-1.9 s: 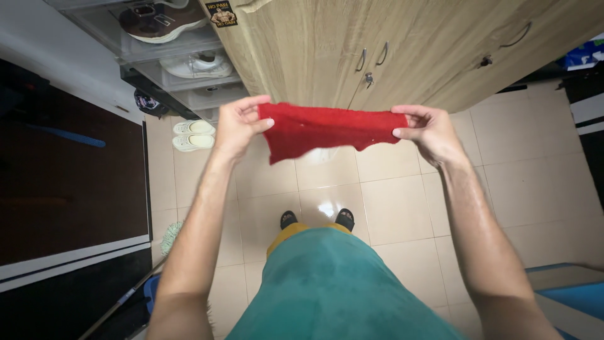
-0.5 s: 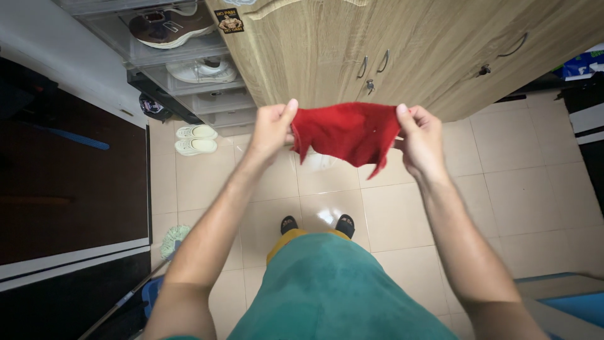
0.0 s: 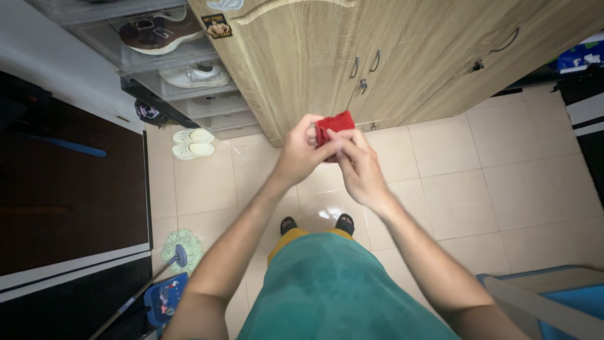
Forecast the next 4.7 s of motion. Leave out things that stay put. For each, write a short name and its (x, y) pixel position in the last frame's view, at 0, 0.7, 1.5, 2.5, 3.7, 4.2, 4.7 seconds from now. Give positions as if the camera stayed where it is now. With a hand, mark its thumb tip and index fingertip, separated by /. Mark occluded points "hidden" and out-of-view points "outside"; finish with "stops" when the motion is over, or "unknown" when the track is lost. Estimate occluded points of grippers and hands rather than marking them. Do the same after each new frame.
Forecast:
red cloth: (335, 129) (330, 144) (324, 155) (338, 148) (326, 174) (272, 201) (223, 191)
left hand: (333, 137)/(330, 128) (302, 120)/(307, 120) (302, 144)/(308, 136) (307, 142)/(314, 132) (320, 183)/(311, 174) (275, 219)/(271, 212) (223, 220)/(225, 216)
right hand: (337, 149)/(328, 134) (363, 123)/(360, 119) (344, 145)/(334, 138) (374, 133)/(367, 121) (335, 167)/(321, 166) (273, 190)/(270, 186) (218, 182)/(218, 177)

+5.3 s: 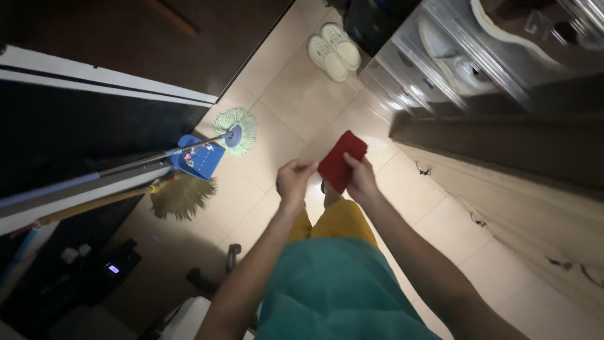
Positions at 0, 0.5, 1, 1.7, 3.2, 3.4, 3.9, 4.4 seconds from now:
red cloth: (342, 161) (308, 133) (309, 138) (421, 223) outside outside outside outside
left hand: (315, 165)/(313, 164) (299, 150)/(295, 131) (299, 151)/(294, 132) (403, 206)/(404, 202) outside outside outside outside
right hand: (348, 155)/(345, 148) (305, 140)/(303, 135) (313, 134)/(313, 126) (436, 232)/(442, 225) outside outside outside outside

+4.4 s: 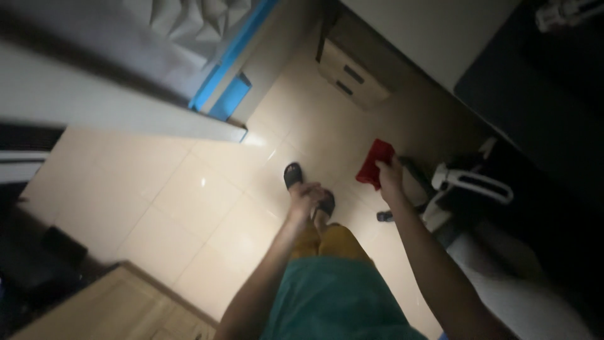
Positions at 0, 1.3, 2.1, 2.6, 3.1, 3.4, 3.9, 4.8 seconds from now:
red cloth: (376, 163) (349, 223) (368, 180) (292, 219) (252, 283) outside outside outside
red zippered binder: hidden hidden (290, 216) (259, 255) (249, 309) outside outside outside
left hand: (315, 194)/(318, 186) (256, 139)/(250, 133) (290, 257)/(268, 254) (287, 285)/(271, 276) (281, 333)/(264, 326) outside outside outside
right hand: (377, 164)/(386, 152) (355, 213)/(348, 205) (368, 183)/(358, 173) (291, 216)/(271, 210) (248, 288)/(231, 286) outside outside outside

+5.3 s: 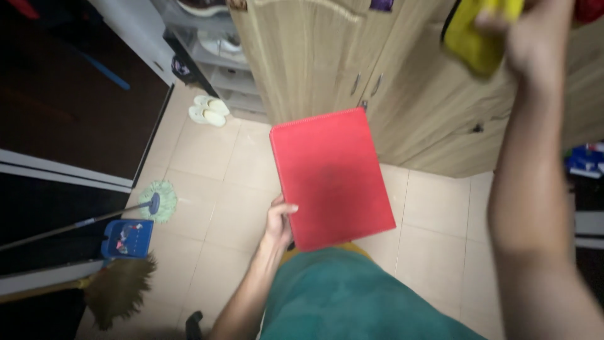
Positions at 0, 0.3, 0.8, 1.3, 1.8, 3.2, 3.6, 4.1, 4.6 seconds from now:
red zippered binder: (331, 178) (336, 177) (384, 248) (424, 323) outside (468, 305) (460, 293) (450, 318) (449, 272)
yellow and black cloth: (479, 33) (356, 211) (368, 267) (459, 308) outside (455, 337) (433, 314) (549, 309) outside
left hand: (294, 208)/(305, 187) (300, 203)/(313, 184) (333, 258)/(357, 242) (376, 309)/(402, 301) outside/(437, 336) (408, 299)/(432, 290) (403, 284)/(423, 271) (399, 314)/(429, 303) (387, 261)/(413, 253)
right hand: (476, 12)/outside (359, 203)/(362, 180) (330, 276)/(354, 250) (439, 294)/(465, 281) outside (440, 337)/(456, 321) (398, 324)/(428, 304) (541, 303)/(560, 292) outside

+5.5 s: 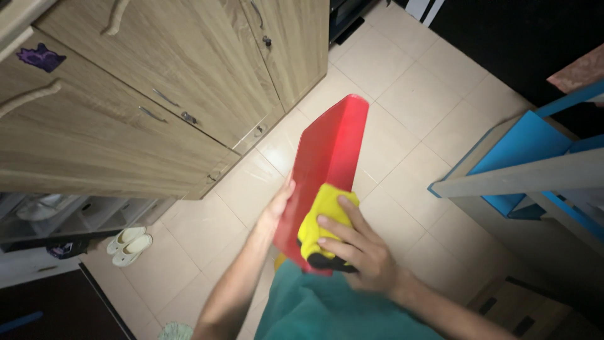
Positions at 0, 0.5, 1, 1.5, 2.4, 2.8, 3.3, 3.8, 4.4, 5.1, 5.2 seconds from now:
red zippered binder: (324, 175) (313, 134) (320, 161) (329, 160) (299, 156) (305, 139) (321, 150) (328, 148) (331, 140) (348, 170) (346, 170)
yellow and black cloth: (327, 225) (304, 191) (353, 71) (375, 169) (405, 126) (313, 179) (328, 157) (362, 135) (319, 179) (369, 96) (367, 94)
left hand: (294, 179)/(303, 164) (307, 171)/(326, 169) (315, 177)/(327, 179) (292, 164)/(337, 165) (279, 197)/(276, 179) (285, 179)/(289, 164) (299, 190)/(299, 173) (303, 188)/(304, 172) (305, 185)/(307, 170) (319, 206)/(319, 182) (320, 203)/(319, 179)
right hand: (339, 243)/(327, 235) (302, 227)/(293, 225) (380, 100)/(361, 82) (382, 145)/(364, 139) (399, 128)/(409, 116) (311, 208)/(297, 198) (333, 163)/(317, 150) (372, 148)/(365, 127) (350, 169)/(343, 153) (372, 115)/(361, 98) (366, 117)/(362, 95)

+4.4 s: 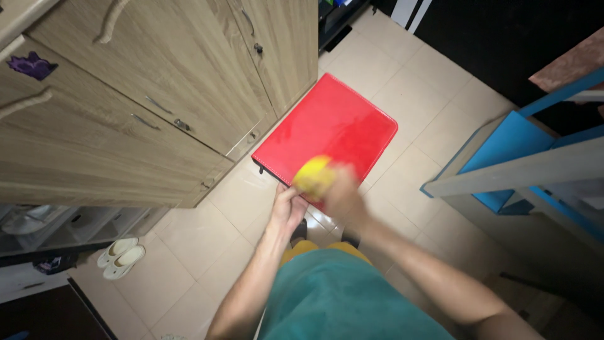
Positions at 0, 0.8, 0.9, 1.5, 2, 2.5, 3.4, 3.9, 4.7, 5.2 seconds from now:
red zippered binder: (326, 140) (343, 168) (341, 168) (336, 146) (332, 132) (317, 116) (286, 148) (280, 182) (293, 192) (270, 167)
yellow and black cloth: (314, 178) (360, 95) (359, 93) (295, 125) (331, 121) (385, 190) (315, 199) (314, 215) (339, 157) (354, 120)
left hand: (301, 185)/(302, 170) (315, 204)/(315, 181) (316, 202)/(315, 178) (313, 187)/(310, 164) (304, 171)/(304, 151) (283, 166)/(288, 144) (258, 167)/(275, 159) (244, 173)/(253, 159) (245, 178)/(261, 170) (238, 178)/(226, 149)
right hand: (345, 168)/(337, 151) (364, 114)/(354, 98) (359, 115)/(354, 94) (317, 141)/(306, 125) (341, 136)/(335, 119) (390, 190)/(371, 186) (305, 189)/(313, 183) (311, 207)/(311, 178) (343, 199)/(337, 182) (348, 119)/(353, 103)

